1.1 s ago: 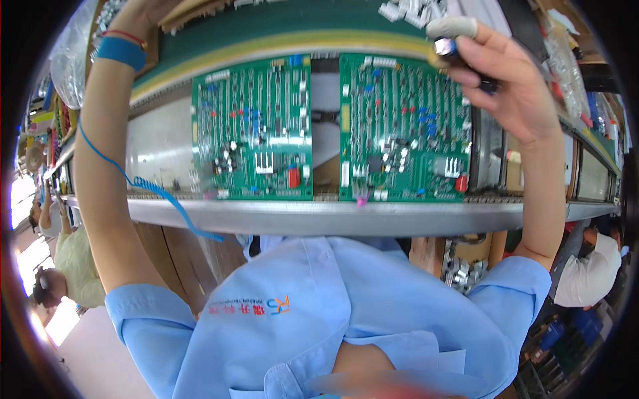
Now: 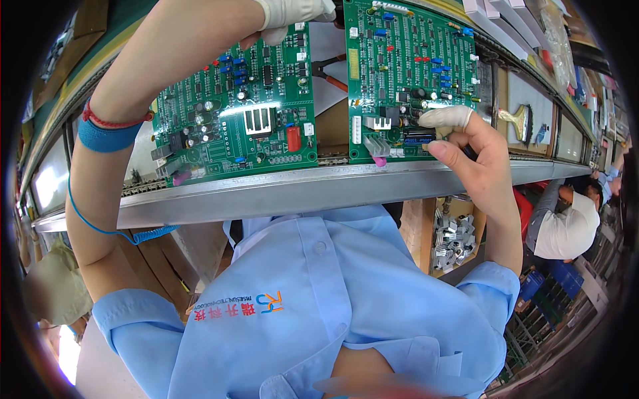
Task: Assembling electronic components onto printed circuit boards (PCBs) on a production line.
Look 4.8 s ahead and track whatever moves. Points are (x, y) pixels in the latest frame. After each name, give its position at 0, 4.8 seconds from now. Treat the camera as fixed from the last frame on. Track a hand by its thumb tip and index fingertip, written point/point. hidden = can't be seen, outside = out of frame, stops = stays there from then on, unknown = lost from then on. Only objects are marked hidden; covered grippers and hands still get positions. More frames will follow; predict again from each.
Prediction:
left hand: outside (431, 155)/(439, 146)

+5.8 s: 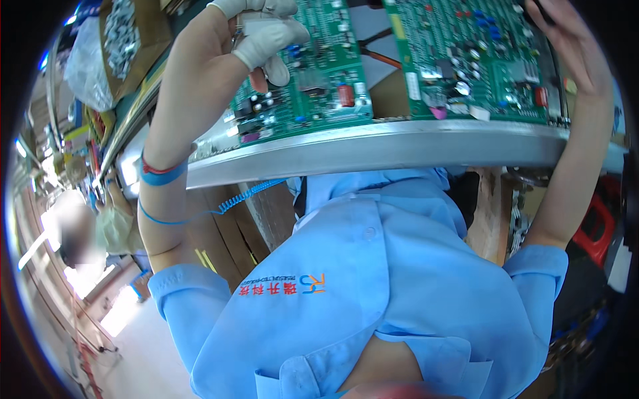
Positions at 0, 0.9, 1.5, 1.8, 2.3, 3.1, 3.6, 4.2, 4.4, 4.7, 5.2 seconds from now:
black cylindrical capacitor: hidden (291, 54) (273, 112) (273, 117) (268, 117) stops
finned aluminium heat sink: hidden hidden hidden hidden hidden hidden hidden hidden hidden (528, 226) (586, 230)
left hand: (276, 34)/(288, 11) (189, 6)/(189, 1) (163, 36)/(171, 22) unknown

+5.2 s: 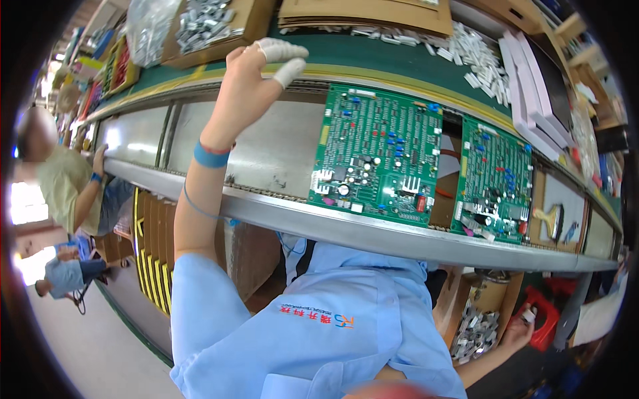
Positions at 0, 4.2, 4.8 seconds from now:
finned aluminium heat sink: (528, 315) (373, 194) (373, 194)
left hand: (299, 63)/(300, 53) (226, 12)/(207, 25) (211, 19)/(205, 16)
right hand: (531, 319)/(534, 306) (429, 85)/(409, 70) (480, 124)/(487, 102)

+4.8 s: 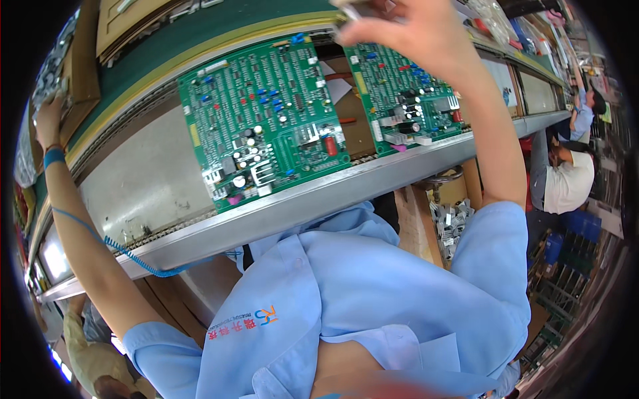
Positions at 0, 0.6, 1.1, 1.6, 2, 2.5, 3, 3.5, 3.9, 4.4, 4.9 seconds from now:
finned aluminium heat sink: (349, 12) (425, 121) (418, 121) hidden hidden hidden hidden hidden hidden hidden hidden
yellow and black transformer: hidden hidden hidden hidden hidden hidden hidden hidden (95, 317) (183, 196) (357, 29)
left hand: (60, 93)/(55, 93) (54, 100)/(53, 95) (51, 102)/(50, 98) (57, 100)/(55, 96) (53, 113)/(50, 112) (36, 148)/(35, 142) (116, 322)/(114, 326) (110, 299)/(110, 311) (97, 317)/(94, 319) (164, 212)/(191, 151) (75, 288)/(73, 290)
right hand: (346, 31)/(347, 4) (434, 127)/(431, 109) (431, 126)/(429, 111) (433, 130)/(430, 125) (415, 133)/(407, 119) (393, 130)/(376, 111) (379, 126)/(353, 110) (384, 91)/(356, 72) (365, 79)/(335, 58) (208, 191)/(127, 183) (371, 62)/outside

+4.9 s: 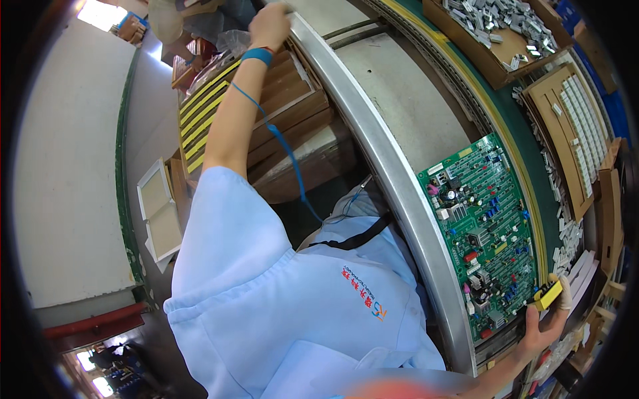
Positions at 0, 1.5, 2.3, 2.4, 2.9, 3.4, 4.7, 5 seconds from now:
yellow and black transformer: (547, 294) (487, 321) (485, 319) (484, 320) (485, 320) (483, 332) stops
yellow and black transformer: hidden hidden outside (378, 20) (474, 186) (477, 221) (467, 251) (470, 254)
left hand: (297, 16)/(293, 12) (268, 28)/(262, 25) outside outside/(394, 4) (483, 196)/(486, 158) (460, 230)/(515, 214) (478, 240)/(506, 244) (481, 246)/(508, 244)
right hand: (532, 306)/(562, 280) (482, 332)/(503, 316) (481, 332)/(502, 313) (481, 331)/(501, 314) (483, 335)/(501, 315) (495, 343)/(518, 321) (529, 319)/(539, 312) (529, 319)/(540, 311)

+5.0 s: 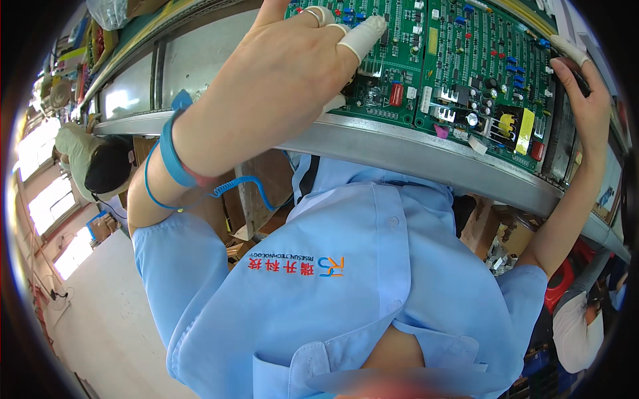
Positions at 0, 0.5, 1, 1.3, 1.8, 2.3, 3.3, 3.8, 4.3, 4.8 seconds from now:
green circuit board: (384, 60) (384, 60) (384, 60) (384, 60) (384, 60) (384, 60) (384, 60) (384, 60) (419, 54) (519, 81)
green circuit board: (487, 82) (487, 82) (487, 82) (487, 82) (487, 82) (487, 82) (487, 82) (487, 82) (540, 112) (584, 148)
yellow and black transformer: (347, 85) (349, 85) (357, 88) (385, 90) (404, 111) (414, 107) (437, 100) stops
left hand: (329, 67)/(369, 17) (336, 101)/(372, 29) (346, 112)/(380, 35) (339, 85)/(425, 43) (382, 104)/(404, 67) (401, 109)/(425, 72) (297, 33)/(287, 29) (325, 24)/(319, 45) (342, 43)/(318, 49) (394, 54)/(387, 57)
right hand: (558, 66)/(559, 45) (546, 79)/(551, 57) (549, 78)/(551, 57) (572, 86)/(573, 66) (575, 87)/(577, 69) (576, 88)/(577, 72) (596, 104)/(596, 90) (469, 189)/(470, 167) (314, 143)/(314, 130) (451, 132)/(451, 124)

